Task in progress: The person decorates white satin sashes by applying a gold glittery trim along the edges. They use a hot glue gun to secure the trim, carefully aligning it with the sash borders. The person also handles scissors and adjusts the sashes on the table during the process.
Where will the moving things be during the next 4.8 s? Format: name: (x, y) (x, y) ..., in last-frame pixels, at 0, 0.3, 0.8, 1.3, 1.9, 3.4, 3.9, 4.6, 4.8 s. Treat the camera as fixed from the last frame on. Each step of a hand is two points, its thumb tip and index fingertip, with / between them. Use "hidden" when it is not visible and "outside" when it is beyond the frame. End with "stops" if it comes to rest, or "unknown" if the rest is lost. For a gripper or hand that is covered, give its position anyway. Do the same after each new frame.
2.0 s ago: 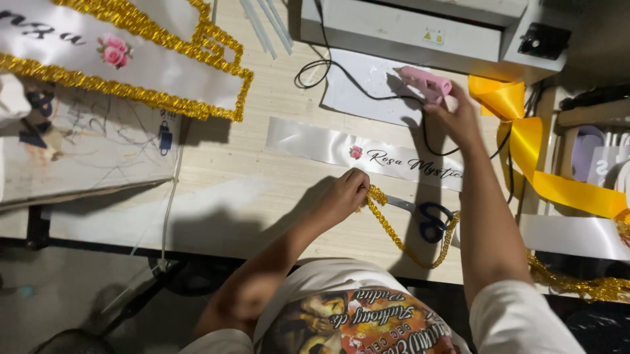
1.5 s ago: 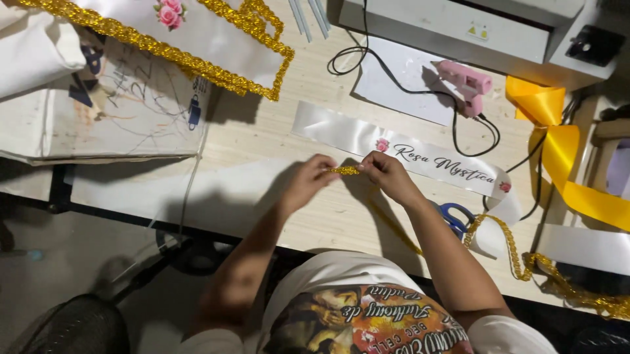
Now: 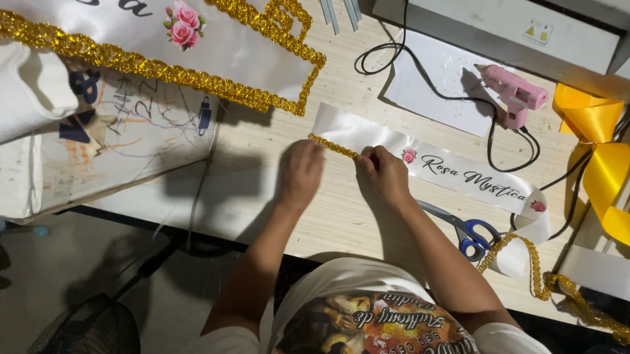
left hand: (323, 154)/(317, 144) (337, 170)/(332, 147) (335, 168)/(333, 148) (335, 167)/(332, 146) (312, 160)/(305, 163) (309, 156)/(314, 142) (312, 156)/(314, 142) (316, 163)/(323, 150) (317, 163)/(323, 147)
right hand: (360, 158)/(369, 156) (360, 158)/(369, 157) (361, 157)/(370, 154) (372, 164)/(376, 153) (354, 173)/(351, 157) (343, 169)/(341, 151) (343, 170)/(343, 151) (343, 172)/(348, 153) (344, 172)/(347, 153)

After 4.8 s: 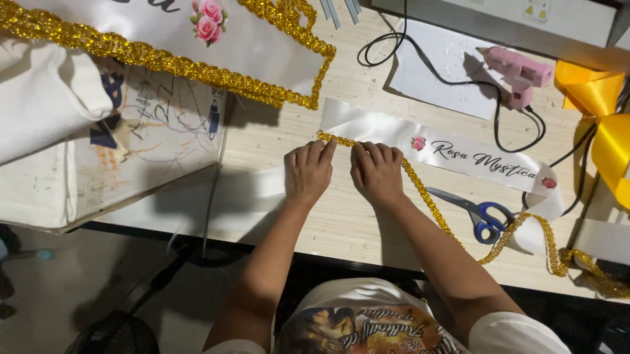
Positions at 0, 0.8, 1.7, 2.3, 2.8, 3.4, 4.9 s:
gold glitter trim strip: (345, 142) (350, 143) (348, 143) (347, 144) (343, 144) (339, 141) (373, 154)
left hand: (328, 156)/(334, 139) (325, 156)/(331, 140) (323, 157)/(328, 141) (322, 156)/(326, 141) (323, 157)/(327, 141) (309, 148)/(308, 135) (347, 151)/(347, 147)
right hand: (355, 162)/(358, 143) (368, 152)/(373, 143) (363, 160)/(366, 146) (365, 156)/(367, 146) (350, 173)/(350, 154) (350, 169)/(350, 151) (432, 170)/(437, 168)

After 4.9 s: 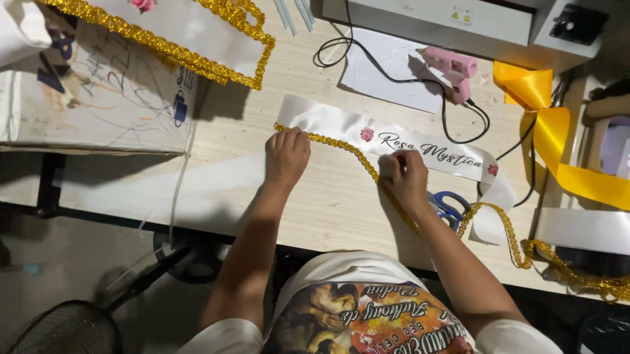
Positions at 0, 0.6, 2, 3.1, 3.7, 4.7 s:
white satin Rosa Mystica sash: (400, 144) (400, 144) (397, 130) (385, 134) (389, 135) (403, 129)
gold glitter trim strip: (333, 143) (336, 143) (335, 143) (325, 134) (329, 143) (376, 157)
left hand: (307, 140)/(306, 135) (302, 135)/(304, 129) (313, 144)/(319, 146) (287, 111)/(292, 114) (283, 126)/(291, 141) (347, 146)/(347, 138)
right hand: (392, 157)/(396, 155) (373, 169)/(378, 165) (382, 168)/(382, 158) (376, 164)/(377, 153) (381, 164)/(383, 155) (427, 187)/(431, 178)

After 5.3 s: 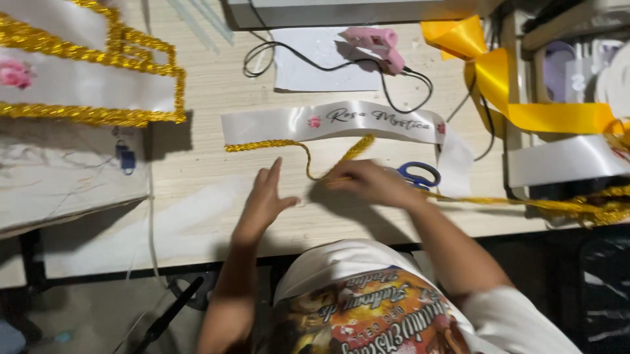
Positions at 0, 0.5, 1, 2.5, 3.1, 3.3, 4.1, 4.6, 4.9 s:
pink hot glue gun: (375, 41) (375, 41) (375, 41) (375, 41) (375, 41) (375, 41) (353, 50) (374, 32) (383, 18)
white satin Rosa Mystica sash: (348, 116) (348, 116) (348, 116) (332, 133) (339, 131) (338, 129) (328, 108) stops
gold glitter trim strip: (317, 178) (276, 188) (257, 179) (286, 203) stops
left hand: (295, 196)/(279, 155) (242, 191)/(251, 188) (214, 216)/(211, 200) (259, 150)/(244, 150) stops
right hand: (335, 187)/(332, 182) (324, 186)/(328, 172) (315, 163)/(328, 161) (314, 163)/(311, 143) (455, 144)/(464, 130) (476, 105)/(488, 110) (364, 66)/(367, 51) (375, 53)/(376, 31) (376, 44)/(376, 25)

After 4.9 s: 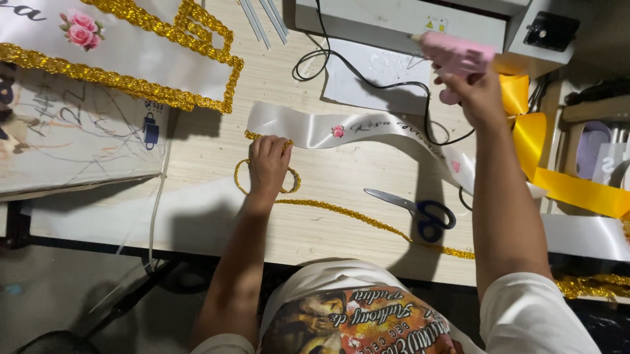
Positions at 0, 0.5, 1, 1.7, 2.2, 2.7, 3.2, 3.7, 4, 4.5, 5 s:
pink hot glue gun: (457, 55) (402, 69) (403, 70) (403, 70) (403, 70) (403, 70) (403, 70) (402, 70) (398, 74) (393, 80) (410, 126)
gold glitter trim strip: (305, 204) (307, 205) (304, 205) (290, 207) (315, 208) (316, 209) (316, 209) (316, 209) (316, 208) (302, 196) (302, 198)
long translucent glue stick: hidden outside outside (256, 6) (396, 76) (473, 100) (477, 91) (472, 98) (465, 105) (479, 98) (483, 121)
left hand: (291, 147)/(285, 141) (289, 143)/(284, 137) (289, 143)/(282, 134) (288, 146)/(283, 137) (289, 145)/(284, 137) (288, 146)/(285, 138) (288, 146)/(285, 138) (289, 145)/(285, 137) (291, 144)/(287, 136) (286, 137)/(283, 130) (281, 134)/(276, 129)
right hand: (443, 78)/(448, 60) (402, 88)/(410, 67) (322, 42)/(326, 37) (276, 34)/(279, 27) (353, 56)/(357, 50) (428, 83)/(428, 82) (433, 78)/(425, 76) (426, 82)/(426, 79) (398, 94)/(408, 79) (392, 101)/(390, 87) (412, 141)/(410, 130)

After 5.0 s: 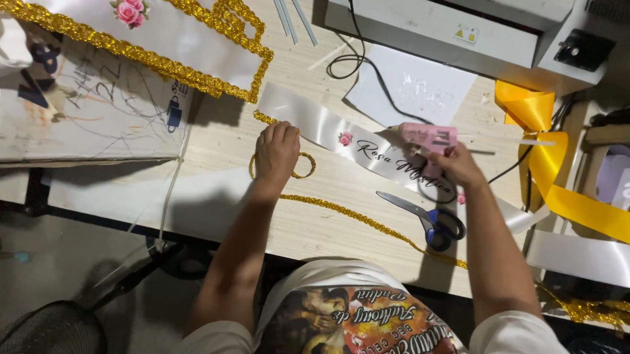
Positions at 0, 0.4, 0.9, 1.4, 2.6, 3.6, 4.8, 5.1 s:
pink hot glue gun: (429, 139) (489, 100) (439, 152) (470, 146) (468, 154) (464, 111) (333, 120) (331, 120)
blue-handled scissors: (426, 215) (426, 215) (426, 215) (426, 215) (439, 214) (410, 219) stops
long translucent glue stick: (507, 141) (581, 119) (520, 152) (555, 145) (551, 155) (562, 106) (394, 69) (391, 66)
left hand: (298, 135)/(294, 129) (298, 133)/(296, 133) (297, 133)/(294, 130) (307, 140)/(298, 127) (400, 199)/(402, 199) (302, 139)/(300, 131) (300, 131)/(302, 127) (300, 132)/(302, 126)
right hand: (430, 154)/(429, 142) (476, 127)/(472, 108) (437, 168)/(434, 159) (465, 161)/(462, 153) (465, 171)/(459, 159) (465, 134)/(460, 120) (340, 134)/(344, 130) (337, 133)/(343, 129)

